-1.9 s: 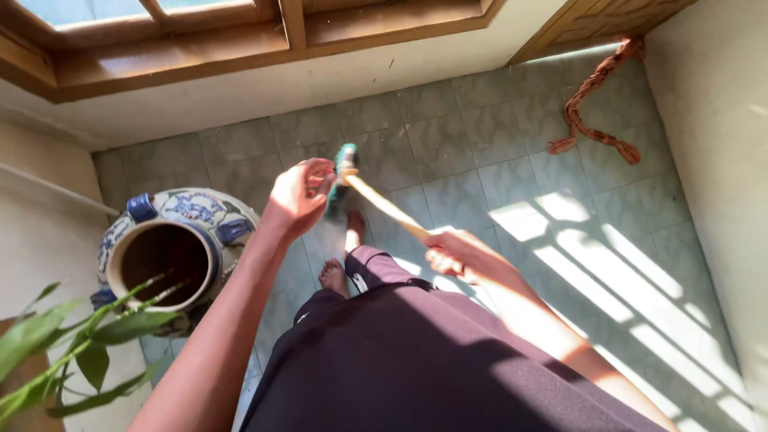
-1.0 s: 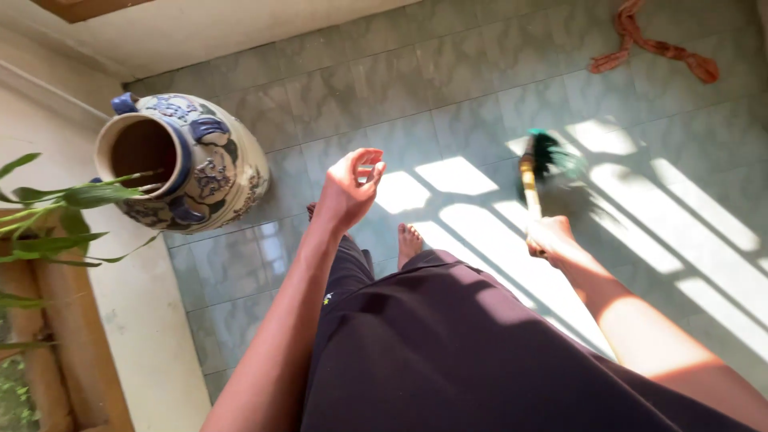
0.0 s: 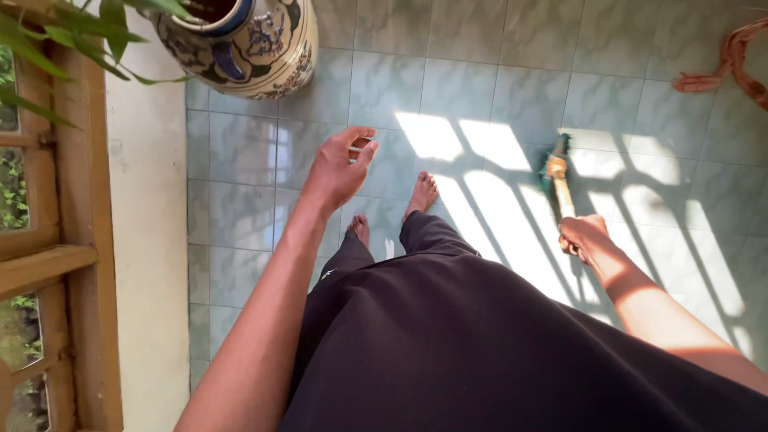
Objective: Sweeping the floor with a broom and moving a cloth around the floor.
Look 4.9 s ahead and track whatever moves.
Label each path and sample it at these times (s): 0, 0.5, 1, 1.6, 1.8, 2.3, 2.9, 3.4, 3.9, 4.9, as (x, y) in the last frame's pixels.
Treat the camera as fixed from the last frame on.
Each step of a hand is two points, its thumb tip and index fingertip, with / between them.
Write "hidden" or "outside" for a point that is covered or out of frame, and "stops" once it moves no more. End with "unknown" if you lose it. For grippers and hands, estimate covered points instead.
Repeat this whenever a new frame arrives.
green broom with bamboo handle: (560, 186) (319, 229) (278, 229) (437, 255) (363, 260) (465, 272) (577, 276) (373, 138) (587, 62) outside
left hand: (375, 145)/(371, 133) (283, 213)/(283, 197) (219, 257)/(222, 244) (291, 252)/(294, 238) (332, 261)/(334, 248) (491, 316)/(491, 298) (495, 255)/(493, 242) (390, 80)/(385, 69) outside outside
right hand: (566, 229)/(564, 236) (378, 276)/(386, 263) (315, 247)/(322, 253) (449, 319)/(453, 321) (411, 320)/(412, 307) (510, 312)/(512, 320) (606, 324)/(608, 338) (413, 160)/(408, 157) (585, 102)/(583, 111) outside

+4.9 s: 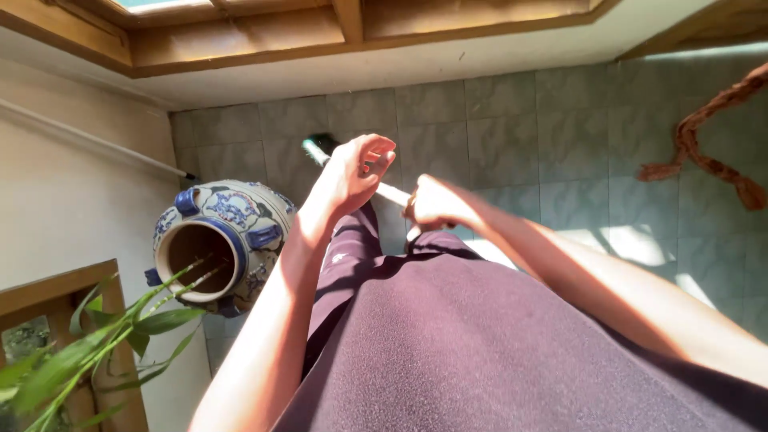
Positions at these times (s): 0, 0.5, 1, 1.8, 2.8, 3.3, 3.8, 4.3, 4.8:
green broom with bamboo handle: (382, 190) (214, 107) (386, 87) (425, 102) (646, 174) (686, 87) (758, 148) (759, 92) outside
left hand: (392, 156)/(392, 145) (234, 47)/(239, 42) (239, 10)/(246, 5) (465, 24)/(466, 20) (689, 100)/(682, 97) outside outside outside outside
right hand: (411, 214)/(427, 223) (304, 141)/(310, 147) (421, 142)/(423, 153) (452, 139)/(453, 146) (623, 230)/(609, 229) (671, 137)/(670, 138) (723, 190)/(716, 190) (738, 147)/(729, 149) outside

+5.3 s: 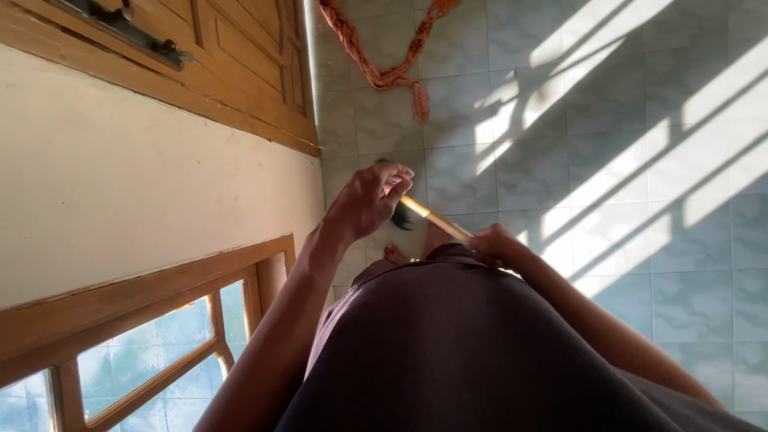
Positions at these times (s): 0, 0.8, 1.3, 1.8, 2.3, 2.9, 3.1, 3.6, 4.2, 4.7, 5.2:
green broom with bamboo handle: (420, 210) (526, 257) outside (527, 291) (629, 389) (612, 235) (725, 126) outside outside outside outside
left hand: (409, 181)/(409, 177) (465, 225)/(470, 221) (449, 323)/(453, 315) (525, 351)/(526, 339) (637, 366)/(634, 356) (725, 218)/(713, 218) outside outside outside outside outside
right hand: (469, 244)/(474, 254) (498, 363)/(490, 366) outside (527, 306)/(535, 318) outside (597, 262)/(598, 264) (704, 242)/(697, 244) outside outside outside outside

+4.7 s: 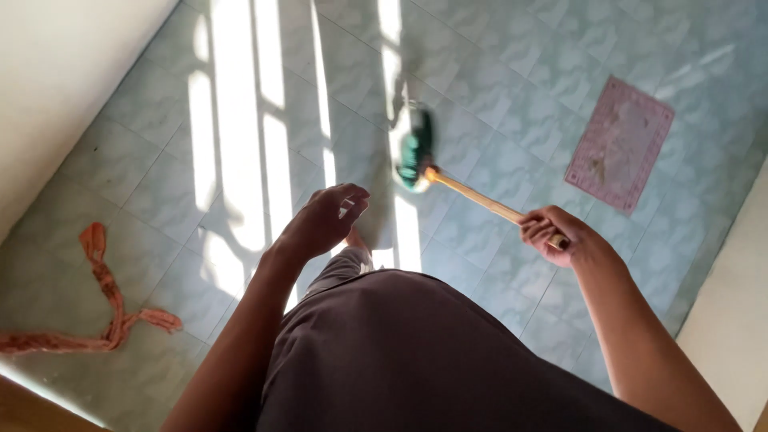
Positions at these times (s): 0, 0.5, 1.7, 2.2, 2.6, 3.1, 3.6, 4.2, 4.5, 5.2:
green broom with bamboo handle: (458, 188) (310, 158) (416, 24) outside outside outside outside outside outside outside
left hand: (365, 202)/(366, 198) (244, 163)/(251, 145) outside outside outside outside outside outside outside outside
right hand: (525, 219)/(536, 222) (341, 139)/(342, 139) (426, 45)/(427, 43) outside outside outside outside outside outside outside

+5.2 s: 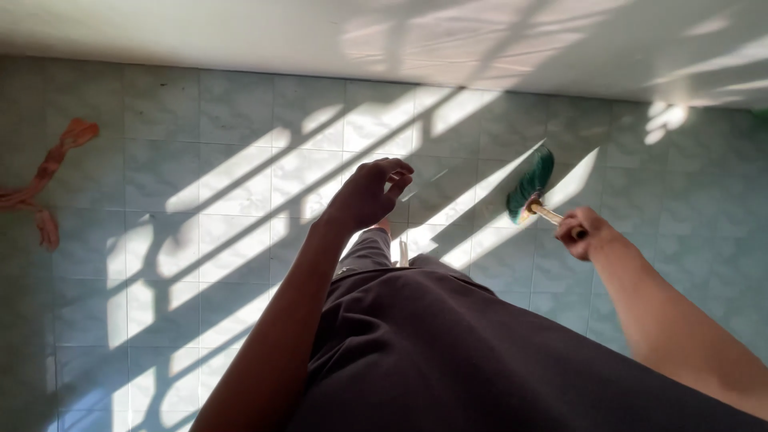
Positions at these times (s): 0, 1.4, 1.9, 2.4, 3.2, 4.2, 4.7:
green broom with bamboo handle: (540, 210) (545, 79) (317, 97) (202, 55) (331, 178) (391, 201) (604, 317)
left hand: (408, 180)/(412, 175) (397, 66)/(389, 66) (270, 210)/(270, 209) (233, 184)/(233, 184) (272, 179)/(271, 181) (519, 340)/(503, 341) (607, 376)/(591, 372)
right hand: (561, 217)/(566, 219) (545, 49)/(549, 47) (299, 70)/(306, 80) (264, 17)/(270, 33) (343, 117)/(351, 114) (393, 161)/(393, 145) (549, 274)/(545, 260)

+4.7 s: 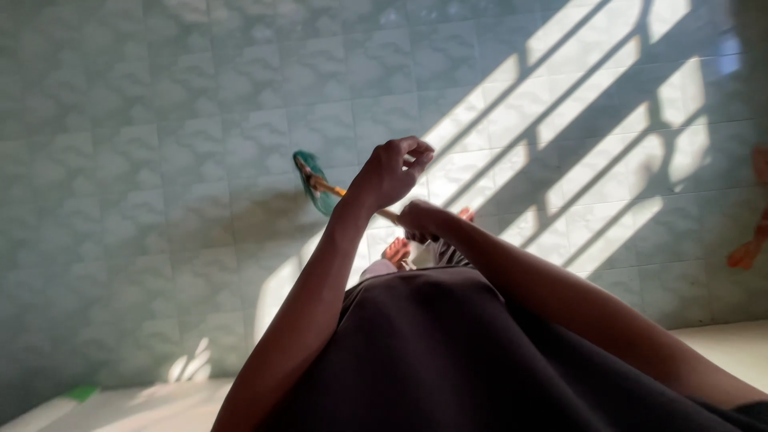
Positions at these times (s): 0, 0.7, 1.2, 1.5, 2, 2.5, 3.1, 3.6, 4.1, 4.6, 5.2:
green broom with bamboo handle: (336, 191) (647, 187) (589, 78) outside (735, 88) outside outside outside outside outside outside
left hand: (431, 156)/(431, 153) (593, 56)/(582, 62) outside/(678, 3) outside outside outside outside outside outside outside outside
right hand: (403, 225)/(412, 239) (637, 227)/(632, 238) (626, 137)/(617, 145) (564, 58)/(559, 61) (720, 120)/(717, 128) outside outside outside outside outside outside

